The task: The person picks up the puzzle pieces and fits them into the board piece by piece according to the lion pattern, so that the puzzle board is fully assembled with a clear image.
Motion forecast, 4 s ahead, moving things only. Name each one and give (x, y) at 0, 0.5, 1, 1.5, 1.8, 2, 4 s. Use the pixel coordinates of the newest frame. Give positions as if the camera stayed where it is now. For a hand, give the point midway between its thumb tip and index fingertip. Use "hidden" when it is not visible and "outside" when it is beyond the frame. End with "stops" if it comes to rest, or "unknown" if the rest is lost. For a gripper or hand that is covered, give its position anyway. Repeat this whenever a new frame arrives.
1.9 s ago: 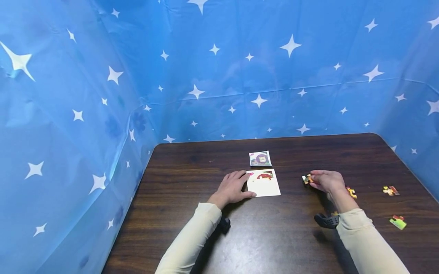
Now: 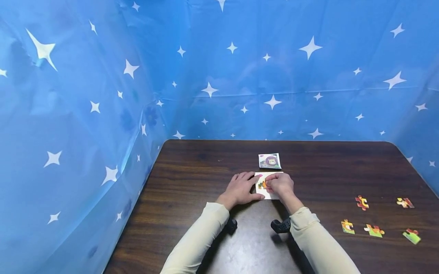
right hand: (258, 179) (259, 178) (261, 174) (261, 174) (261, 175) (263, 175) (337, 173)

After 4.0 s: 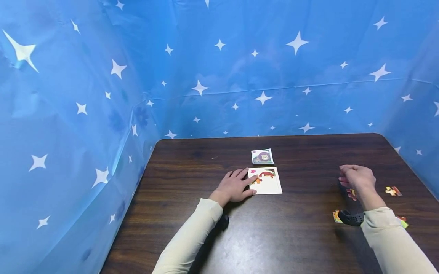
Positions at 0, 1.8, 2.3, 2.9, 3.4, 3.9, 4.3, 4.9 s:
red and yellow lion mane puzzle piece: (352, 194) (350, 194) (348, 188) (321, 175) (296, 173) (274, 175) (265, 178) (264, 178)
right hand: (327, 166) (339, 187) (338, 181) (312, 169) (287, 165) (267, 167) (259, 171) (257, 172)

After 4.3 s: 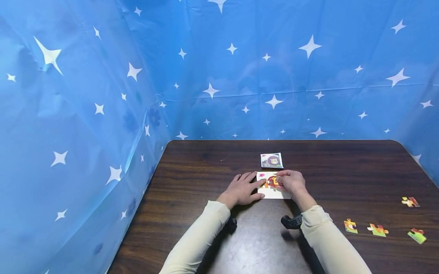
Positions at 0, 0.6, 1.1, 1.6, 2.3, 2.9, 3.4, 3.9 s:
right hand: (268, 175) (266, 176) (267, 176) (269, 174) (269, 174) (270, 174) (273, 171) (295, 166)

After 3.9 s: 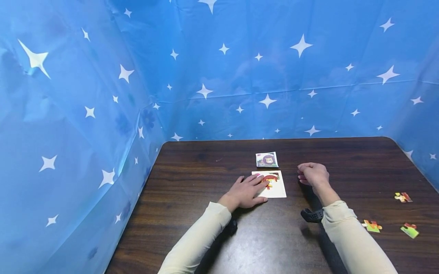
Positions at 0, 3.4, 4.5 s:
yellow and brown lion face puzzle piece: (403, 197) (380, 178) (294, 171)
right hand: (289, 165) (365, 174) (288, 168)

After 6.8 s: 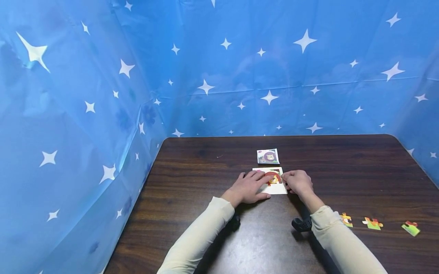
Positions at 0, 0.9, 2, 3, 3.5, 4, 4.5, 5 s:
yellow-orange puzzle piece with green edge: (346, 220) (346, 220) (346, 220) (344, 220) (328, 202) (313, 186) (289, 179) (272, 185)
left hand: (263, 182) (263, 183) (264, 183) (264, 183) (263, 182) (260, 180) (252, 180) (252, 180)
right hand: (273, 175) (291, 167) (333, 200) (326, 206) (321, 200) (299, 177) (279, 172) (265, 175)

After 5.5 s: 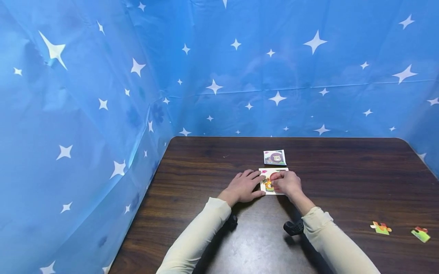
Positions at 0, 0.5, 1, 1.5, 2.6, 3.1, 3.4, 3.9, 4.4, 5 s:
right hand: (263, 178) (261, 179) (263, 178) (262, 177) (264, 177) (264, 177) (265, 177) (266, 177) (286, 175) (345, 188)

